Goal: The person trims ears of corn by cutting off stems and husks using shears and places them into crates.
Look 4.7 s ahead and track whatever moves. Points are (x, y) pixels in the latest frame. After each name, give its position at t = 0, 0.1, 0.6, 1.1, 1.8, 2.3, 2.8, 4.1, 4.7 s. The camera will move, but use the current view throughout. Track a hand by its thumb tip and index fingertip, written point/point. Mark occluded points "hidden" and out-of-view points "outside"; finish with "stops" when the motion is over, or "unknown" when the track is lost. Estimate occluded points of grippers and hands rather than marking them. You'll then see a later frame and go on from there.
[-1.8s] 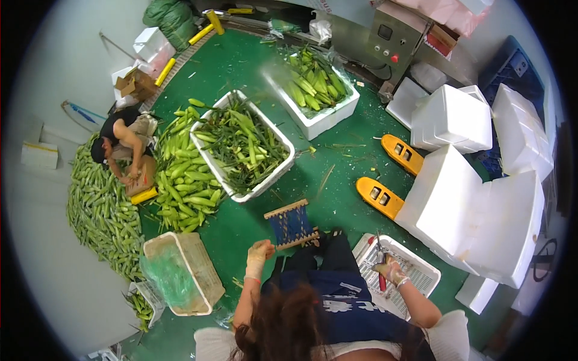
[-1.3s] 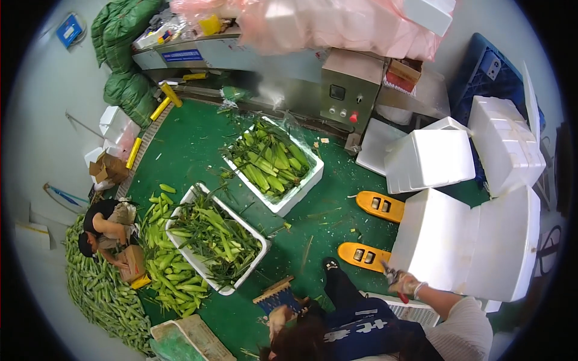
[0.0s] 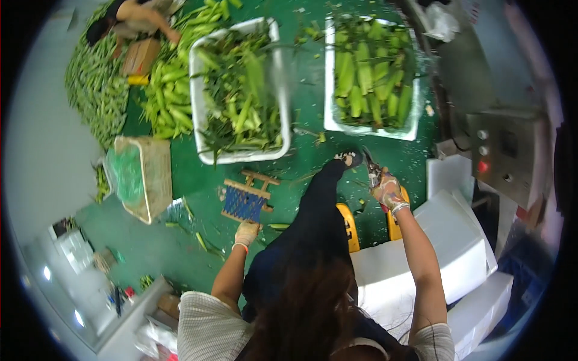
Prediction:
red-handled pruning shears: (375, 175) (364, 179) (366, 130) (360, 129) (365, 135) (385, 132) (343, 181) (285, 175) (301, 190)
wooden stool with blue woven seat: (246, 199) (247, 202) (259, 211) (261, 203) (271, 222) (271, 222) (271, 222) (271, 222) (256, 226)
white foam box of corn: (372, 77) (372, 77) (372, 77) (371, 78) (377, 89) (374, 96) (346, 126) stops
white plastic crate of husks: (239, 90) (239, 90) (239, 90) (239, 90) (239, 90) (239, 90) (239, 90) (232, 102) (236, 108)
left hand: (265, 224)/(264, 227) (255, 236)/(253, 237) (243, 191)/(243, 186) (247, 206)/(245, 204) (258, 154)/(260, 145) (346, 129)/(346, 130) (312, 172)/(312, 173) (201, 150)/(197, 148) (240, 226)/(236, 223)
right hand: (376, 182)/(386, 175) (361, 184)/(371, 174) (360, 128)/(369, 125) (360, 132)/(369, 123) (361, 136)/(369, 130) (387, 137)/(390, 130) (343, 184)/(351, 181) (275, 176)/(292, 169) (291, 188)/(306, 183)

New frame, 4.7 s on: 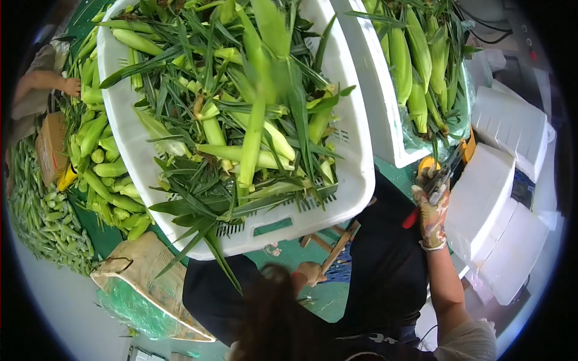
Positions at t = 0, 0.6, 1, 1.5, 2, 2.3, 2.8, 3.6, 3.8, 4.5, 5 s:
red-handled pruning shears: (435, 184) (406, 124) (420, 109) (418, 108) (415, 108) (414, 107) (418, 46) (237, 215) (239, 139) (252, 128) (233, 204)
wooden stool with blue woven seat: (336, 257) (319, 204) (318, 220) (318, 226) (318, 232) stops
green ear of corn: hidden hidden hidden hidden hidden hidden hidden (217, 234) (192, 194) (181, 215) (154, 166)
left hand: (326, 277)/(316, 276) (319, 236)/(316, 230) (321, 219)/(313, 213) (319, 217)/(316, 221) (323, 215)/(320, 217) (311, 233)/(304, 226) (278, 239)/(272, 224) (171, 220)/(154, 198) (123, 201)/(124, 176) (111, 228)/(132, 200) (123, 192)/(122, 179)
right hand: (418, 191)/(433, 169) (401, 133)/(416, 119) (406, 110)/(415, 104) (370, 114)/(379, 104) (380, 116)/(388, 106) (404, 114)/(411, 105) (404, 52)/(415, 42) (219, 238)/(203, 215) (229, 163)/(227, 133) (239, 158)/(238, 130) (236, 214)/(229, 179)

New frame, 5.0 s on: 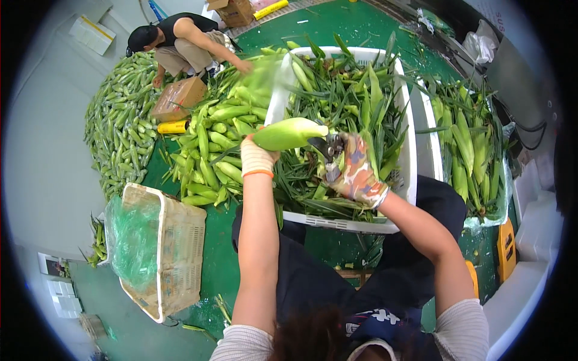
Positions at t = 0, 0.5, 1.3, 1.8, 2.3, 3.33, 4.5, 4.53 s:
red-handled pruning shears: (332, 158) (346, 163) (355, 180) (378, 157) (463, 140) (334, 173) (355, 167) (356, 167)
green ear of corn: (285, 134) (299, 148) (306, 171) (275, 171) (210, 109) hidden hidden hidden
green ear of corn: hidden hidden hidden hidden (460, 177) (272, 129) (313, 159) (314, 160)
left hand: (253, 133)/(262, 125) (267, 137)/(277, 132) (329, 164)/(313, 142) (280, 153)/(286, 151) (197, 104)/(196, 107) (226, 132)/(233, 128) (320, 167)/(310, 150) (319, 169)/(311, 150)
right hand: (328, 169)/(341, 138) (346, 171)/(351, 142) (345, 195)/(347, 169) (369, 169)/(368, 173) (461, 145)/(472, 143) (329, 181)/(344, 159) (342, 182)/(348, 163) (345, 181)/(350, 166)

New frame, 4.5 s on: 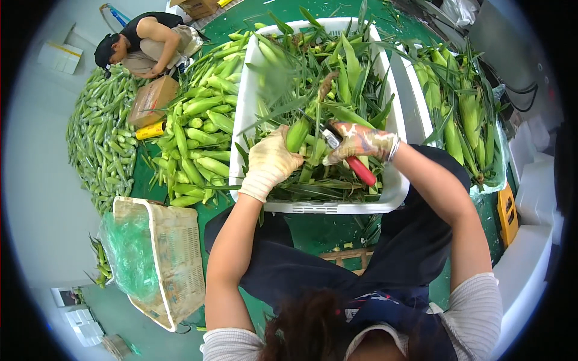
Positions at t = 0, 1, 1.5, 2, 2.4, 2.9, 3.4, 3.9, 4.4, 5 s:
red-handled pruning shears: (338, 146) (322, 122) (471, 120) (434, 103) (312, 136) (331, 123) (319, 123) (352, 121) (333, 146) (343, 122)
green ear of corn: (291, 144) (242, 157) hidden hidden hidden hidden hidden hidden hidden hidden
green ear of corn: hidden hidden (467, 106) (407, 102) (276, 135) (216, 112) (255, 107) (318, 103) (287, 127) (262, 133)
left hand: (298, 154)/(287, 134) (228, 141)/(248, 135) (154, 105)/(161, 107) (293, 86)/(309, 93) (268, 121)/(267, 108) (171, 122)/(181, 116) (209, 112)/(219, 107) (277, 122)/(271, 120) (302, 123)/(292, 110) (274, 134)/(269, 117)
right hand: (328, 163)/(332, 145) (304, 135)/(309, 144) (467, 123)/(481, 121) (426, 111)/(414, 107) (303, 153)/(311, 124) (327, 126)/(339, 116) (311, 139)/(325, 102) (337, 121)/(331, 116) (319, 162)/(326, 137) (329, 131)/(334, 137)

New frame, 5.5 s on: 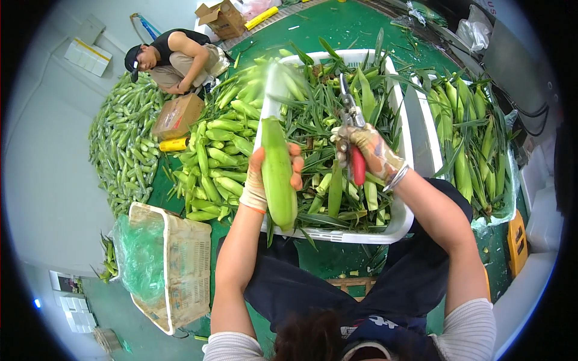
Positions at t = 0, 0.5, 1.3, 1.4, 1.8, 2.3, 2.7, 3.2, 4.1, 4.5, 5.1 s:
red-handled pruning shears: (355, 128) (297, 105) (321, 179) (317, 178) (461, 151) (473, 143) (356, 151) (326, 167) (350, 165) (355, 133) (344, 156)
green ear of corn: (277, 173) (302, 204) (293, 156) (294, 148) (217, 129) hidden hidden hidden hidden hidden hidden
green ear of corn: hidden hidden hidden hidden hidden (447, 122) (293, 150) (265, 140) (317, 144) (327, 160) (255, 149)
left hand: (258, 149)/(296, 152) (288, 158)/(320, 174) (258, 136)/(277, 123) (268, 149)/(266, 132) (187, 128)/(194, 127) (238, 101)/(250, 99) (251, 127)/(263, 127) (218, 138)/(224, 133) (322, 151)/(314, 149) (328, 152)/(323, 151) (261, 142)/(241, 144)
right hand: (340, 132)/(338, 136) (296, 110)/(310, 98) (293, 187)/(299, 174) (289, 192)/(300, 178) (448, 160)/(455, 162) (464, 149)/(465, 140) (341, 165)/(347, 151) (311, 170)/(317, 175) (334, 179)/(339, 159) (340, 136)/(340, 138) (339, 165)/(352, 146)

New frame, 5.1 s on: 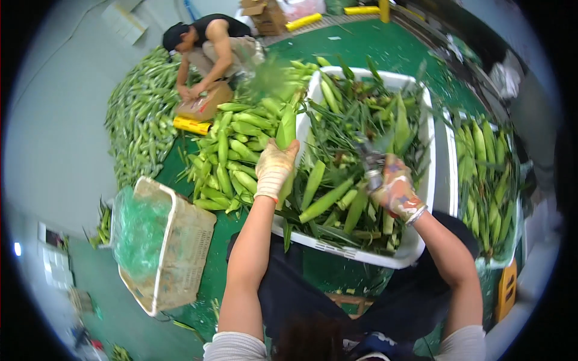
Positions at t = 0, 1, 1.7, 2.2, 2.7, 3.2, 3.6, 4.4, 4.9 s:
red-handled pruning shears: (374, 174) (357, 210) (487, 162) (520, 167) (448, 123) (340, 191) (365, 212) (383, 184) (407, 194)
green ear of corn: (285, 149) (306, 184) (213, 123) hidden hidden hidden hidden hidden hidden
green ear of corn: hidden hidden hidden (495, 161) (345, 158) (299, 144) (307, 180) (310, 194) (249, 184)
left hand: (294, 143)/(271, 141) (291, 157)/(324, 166) (209, 128)/(212, 129) (336, 125)/(336, 116) (329, 121)/(335, 122) (260, 125)/(273, 128) (311, 148)/(318, 147) (315, 205)/(325, 188) (253, 191)/(249, 173)
right hand: (368, 182)/(383, 166) (344, 222)/(337, 211) (484, 165)/(489, 168) (508, 168)/(516, 164) (424, 133)/(436, 117) (328, 195)/(333, 182) (349, 226)/(359, 202) (365, 195)/(370, 195) (394, 203)/(396, 176)

